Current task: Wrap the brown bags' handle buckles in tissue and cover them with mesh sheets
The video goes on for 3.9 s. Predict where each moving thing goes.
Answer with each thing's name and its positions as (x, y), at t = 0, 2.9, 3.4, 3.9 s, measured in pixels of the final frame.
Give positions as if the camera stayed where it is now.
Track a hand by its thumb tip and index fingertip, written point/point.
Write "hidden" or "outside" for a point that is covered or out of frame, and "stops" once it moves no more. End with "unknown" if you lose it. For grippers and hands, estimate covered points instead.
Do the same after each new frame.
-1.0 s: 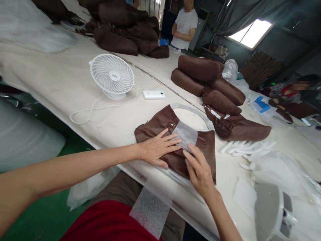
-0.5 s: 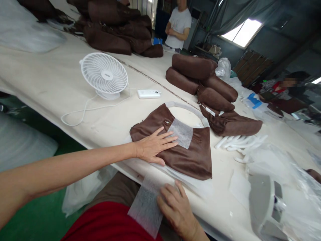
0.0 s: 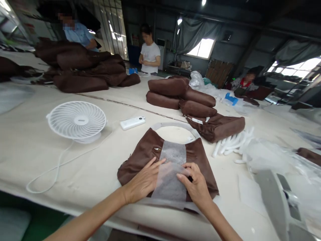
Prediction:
right hand: (179, 173)/(179, 178) (320, 216)/(317, 221) outside (237, 215)/(243, 229)

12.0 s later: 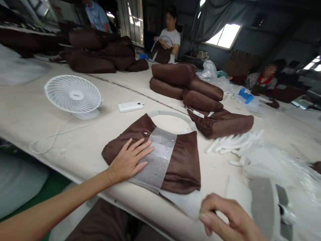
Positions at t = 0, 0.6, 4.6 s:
white mesh sheet: (156, 158) (153, 163) outside
left hand: (147, 162)/(154, 148) (146, 163)/(151, 147) (139, 143)/(143, 136)
right hand: (193, 201)/(199, 218) (157, 145)/(157, 147) (209, 137)/(208, 119)

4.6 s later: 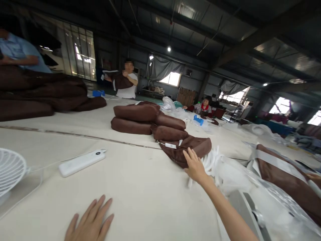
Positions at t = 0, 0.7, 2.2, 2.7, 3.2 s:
brown handbag with zip pocket: (187, 150) (187, 137) hidden outside outside
left hand: (106, 219)/(110, 202) (107, 220)/(111, 202) (68, 224)/(92, 210) (42, 240)/(75, 225) (46, 238)/(68, 222)
right hand: (188, 170)/(183, 152) (194, 126)/(191, 127) (187, 199)/(173, 192) unknown

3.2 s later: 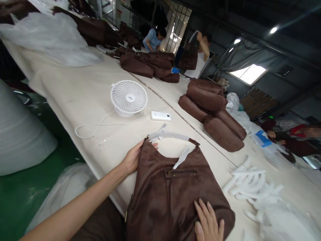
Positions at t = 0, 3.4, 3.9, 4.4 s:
brown handbag with zip pocket: (176, 197) (166, 160) (167, 162) (165, 163)
left hand: (145, 142)/(152, 141) (226, 175)/(225, 172) (207, 152)/(201, 156) (221, 168)/(220, 168)

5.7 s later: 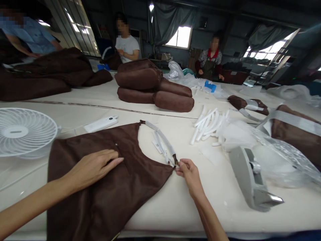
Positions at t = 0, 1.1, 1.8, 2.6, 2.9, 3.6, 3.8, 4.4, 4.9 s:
brown handbag with zip pocket: (103, 181) (100, 172) (101, 165) (102, 159) (93, 163) (89, 174) (89, 178) (89, 182) (90, 183)
small white tissue piece: (211, 154) (211, 154) (211, 154) (211, 148) (202, 167) (170, 163) (169, 164) (166, 167) (167, 171)
right hand: (177, 161)/(178, 163) (172, 151)/(177, 150) (170, 141)/(175, 147) (216, 157)/(211, 151) (203, 166)/(202, 165) (173, 163)/(175, 158) (171, 164)/(171, 159) (171, 170)/(169, 168) (171, 174)/(172, 172)

